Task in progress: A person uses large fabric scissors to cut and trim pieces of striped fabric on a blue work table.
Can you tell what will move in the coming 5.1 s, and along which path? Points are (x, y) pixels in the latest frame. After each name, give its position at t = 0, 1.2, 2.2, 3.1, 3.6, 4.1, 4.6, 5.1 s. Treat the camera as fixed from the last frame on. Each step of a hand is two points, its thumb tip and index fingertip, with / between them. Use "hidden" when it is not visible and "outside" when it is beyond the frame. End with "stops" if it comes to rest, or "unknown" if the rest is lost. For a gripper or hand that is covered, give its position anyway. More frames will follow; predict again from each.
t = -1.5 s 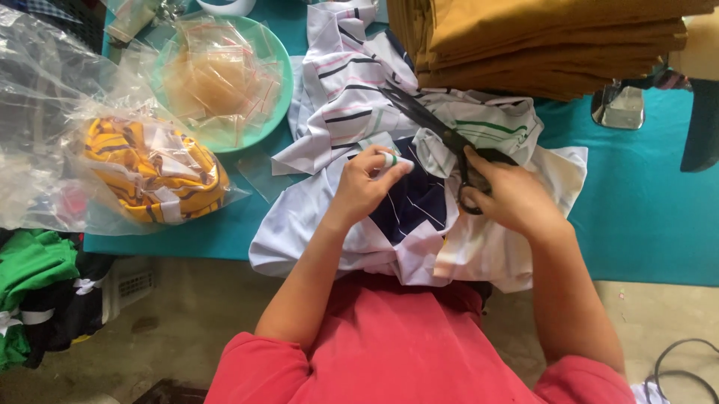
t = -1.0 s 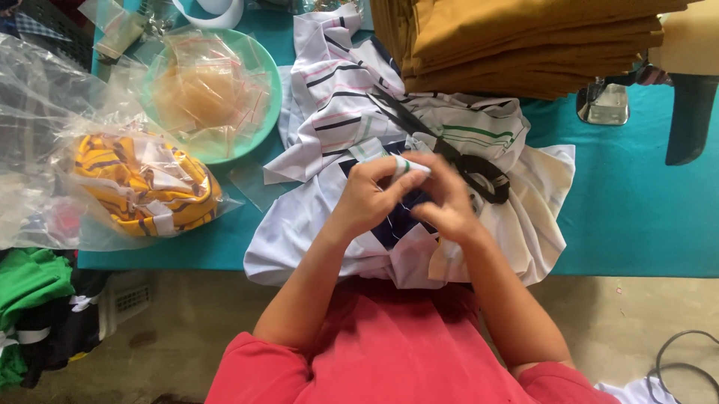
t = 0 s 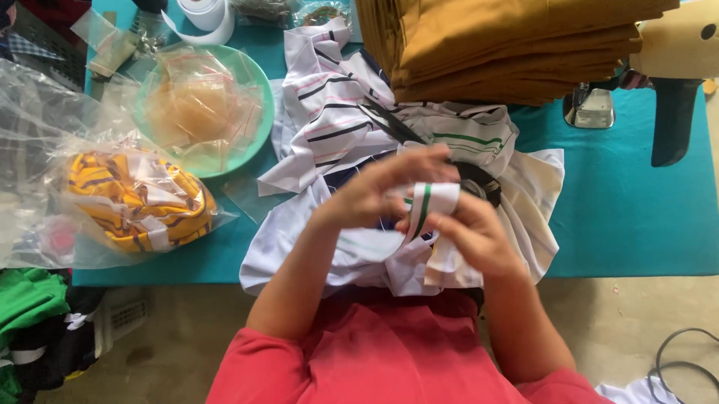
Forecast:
large black fabric scissors: (425, 146) (425, 146) (425, 146) (424, 151) (434, 156) (486, 159) (515, 194) (490, 194)
narrow white fabric strip with green stripe: (428, 206) (402, 174) (382, 195) hidden hidden hidden hidden hidden
wide white fabric strip with green and black stripes: (466, 138) (466, 138) (466, 138) (466, 138) (466, 138) (466, 138) (480, 144) (439, 158)
left hand: (424, 187)/(428, 138) (381, 161)/(388, 150) (338, 142)/(342, 130) (358, 160)/(351, 163) (371, 160)/(369, 155) (375, 162)/(369, 156) (462, 190)/(468, 165) (375, 141)/(381, 151)
right hand: (428, 215)/(409, 200) (448, 192)/(456, 160) (380, 190)/(384, 192) (436, 158)/(439, 141) (432, 172)/(446, 153) (486, 181)/(502, 156) (520, 220)/(517, 182) (481, 212)/(493, 160)

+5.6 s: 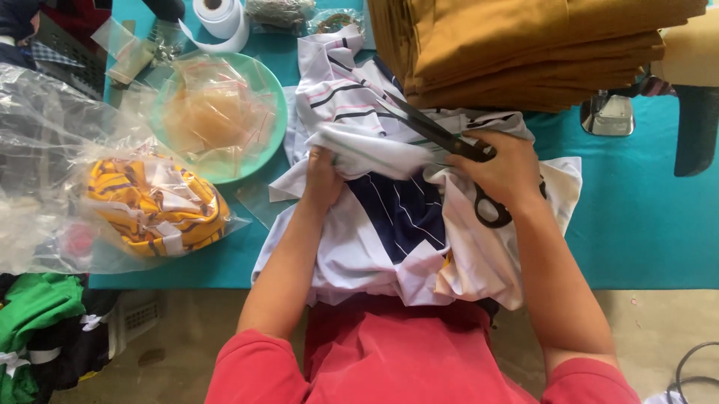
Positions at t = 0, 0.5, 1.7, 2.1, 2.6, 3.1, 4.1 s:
wide white fabric strip with green and black stripes: (376, 151) (371, 147) (443, 229) (473, 210) (456, 221) (454, 237) (440, 202)
left hand: (349, 142)/(353, 146) (342, 132)/(348, 143) (425, 240)/(448, 209) (376, 156)/(391, 132) (388, 216)/(407, 205) (441, 258)/(435, 216) (422, 201)/(430, 196)
right hand: (448, 154)/(466, 132) (454, 154)/(467, 130) (437, 229)/(439, 224) (562, 255)/(545, 251) (512, 219)/(500, 202) (480, 221)/(461, 205) (475, 206)/(447, 175)

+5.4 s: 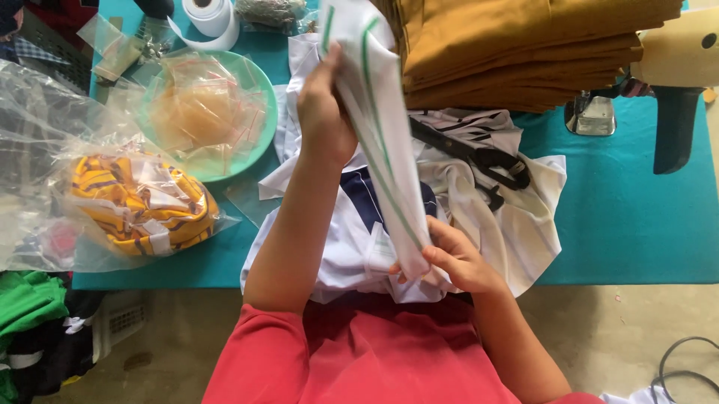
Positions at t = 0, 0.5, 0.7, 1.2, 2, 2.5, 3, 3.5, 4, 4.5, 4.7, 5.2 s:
wide white fabric strip with green and black stripes: (380, 129) (369, 157) (382, 151) (412, 190) (418, 212) (374, 178) (365, 120) (365, 122) (371, 126) (370, 120) stops
left hand: (333, 49)/(347, 46) (374, 106)/(377, 102) (387, 125)/(376, 129) (398, 141)/(415, 142) (413, 177)/(428, 165) (389, 119)/(386, 118) (363, 65)/(340, 49) (365, 184)/(350, 170) (377, 190)/(372, 177) (384, 199)/(385, 187) (384, 202)/(376, 176) (387, 205)/(386, 183)
right hand: (426, 251)/(401, 229) (415, 262)/(427, 254) (402, 227)/(441, 156) (448, 175)/(428, 172) (434, 165)/(427, 177) (392, 226)/(393, 194) (379, 129)/(379, 130) (383, 174)/(384, 173) (399, 164)/(396, 174) (471, 150)/(471, 141) (487, 159)/(484, 146) (491, 164)/(489, 146)

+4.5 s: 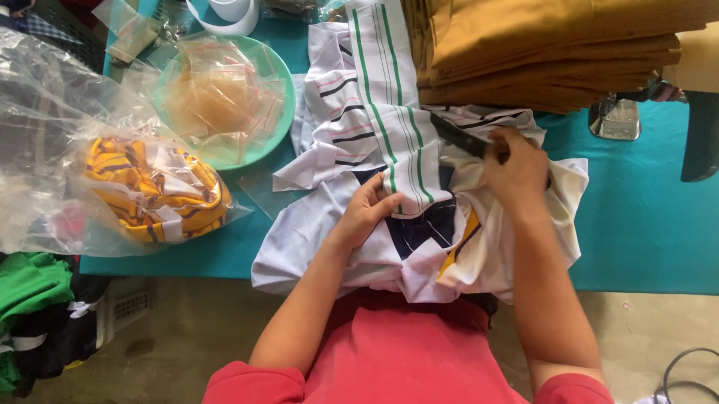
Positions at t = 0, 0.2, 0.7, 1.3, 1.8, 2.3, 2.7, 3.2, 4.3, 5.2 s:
large black fabric scissors: (481, 148) (484, 149) (485, 150) (490, 152) (547, 167) (517, 171) (396, 184) (370, 181) (470, 206) (503, 176)
wide white fabric strip with green and black stripes: (391, 112) (390, 110) (390, 112) (392, 110) (389, 107) (389, 107) (386, 95) (392, 109) (387, 104) (390, 102)
white fabric with navy pinstriped panel: (388, 238) (388, 238) (388, 238) (388, 238) (388, 238) (388, 238) (388, 238) (388, 238) (388, 238) (379, 225)
cream fabric with yellow stripes: (500, 236) (500, 236) (500, 236) (500, 236) (500, 236) (500, 236) (500, 236) (500, 236) (500, 236) (560, 199)
left hand: (401, 194)/(403, 182) (401, 197)/(393, 171) (404, 200)/(402, 178) (404, 201)/(405, 179) (402, 199)/(391, 165) (400, 192)/(385, 169) (377, 184)/(407, 168) (376, 163)/(376, 189) (397, 167)/(404, 177) (412, 272)/(429, 201)
right hand: (491, 147)/(491, 138) (506, 157)/(503, 144) (511, 163)/(509, 144) (513, 178)/(515, 145) (577, 185)/(578, 168) (523, 220)/(531, 192) (418, 214)/(408, 207) (401, 230)/(406, 222) (449, 256)/(470, 211) (469, 225)/(507, 184)

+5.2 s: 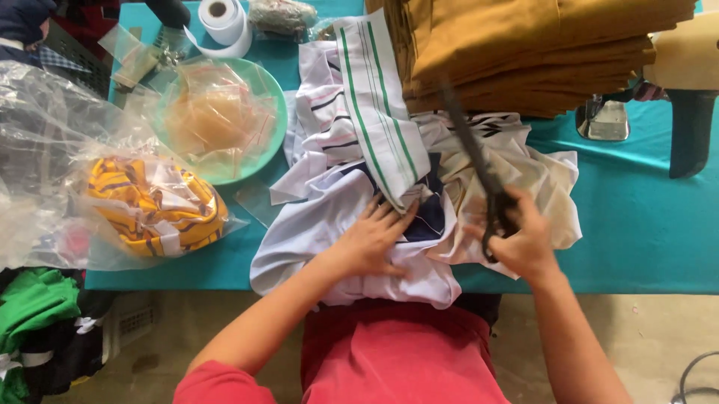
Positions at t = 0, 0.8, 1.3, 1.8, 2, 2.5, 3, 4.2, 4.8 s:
large black fabric scissors: (489, 180) (459, 181) (556, 167) (494, 169) (545, 159) (594, 162) (591, 143) (446, 157) (456, 181)
wide white fabric strip with green and black stripes: (377, 112) (371, 97) (335, 95) (335, 95) (335, 95) (335, 95) (335, 95) (353, 113) (385, 146)
white fabric with navy pinstriped panel: (365, 230) (390, 220) (406, 212) (430, 170) (437, 186) (440, 183) (436, 175) (429, 184) (429, 184)
cream fabric with yellow stripes: (517, 196) (533, 217) stops
left hand: (406, 278)/(419, 207) (396, 195)/(382, 177) (382, 260)/(359, 224) (482, 216)/(490, 205) (451, 207)/(419, 211) (401, 226)/(395, 220) (437, 231)/(444, 206) (315, 164)/(329, 165) (414, 194)/(402, 163)
right hand: (460, 229)/(495, 188) (432, 226)/(463, 198) (515, 204)/(560, 175) (447, 243)/(481, 204) (474, 200)/(512, 180) (506, 202)/(546, 181) (532, 167)/(586, 146) (441, 191)/(460, 166) (430, 229)/(446, 204)

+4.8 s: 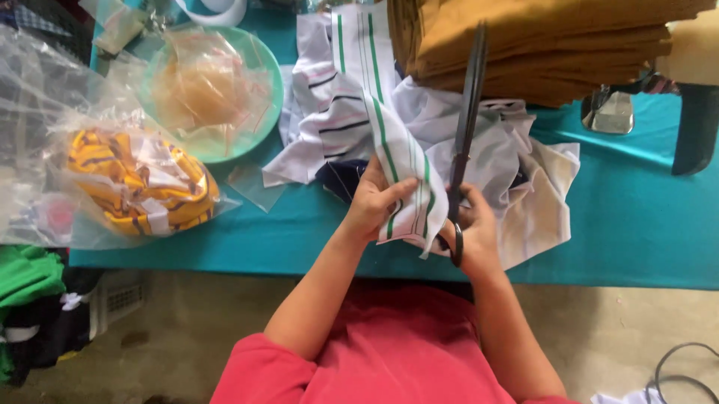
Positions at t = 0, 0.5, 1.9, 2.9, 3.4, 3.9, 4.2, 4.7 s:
large black fabric scissors: (458, 168) (470, 165) (467, 162) (436, 219) (427, 231) (402, 215) (396, 222) (396, 203)
wide white fabric strip with green and black stripes: (388, 129) (361, 144) (360, 141) (359, 81) stops
left hand: (415, 180)/(404, 148) (398, 195)/(379, 157) (398, 216)/(403, 195) (377, 101)/(396, 87) (381, 109)/(384, 89) (379, 112)/(374, 75) (373, 119)/(366, 70) (378, 129)/(371, 73)
right hand: (430, 218)/(446, 192) (431, 206)/(450, 186) (424, 210)/(445, 190) (447, 279)/(426, 227) (449, 296)/(422, 244) (434, 269)/(394, 220) (445, 274)/(387, 225) (425, 253)/(383, 208)

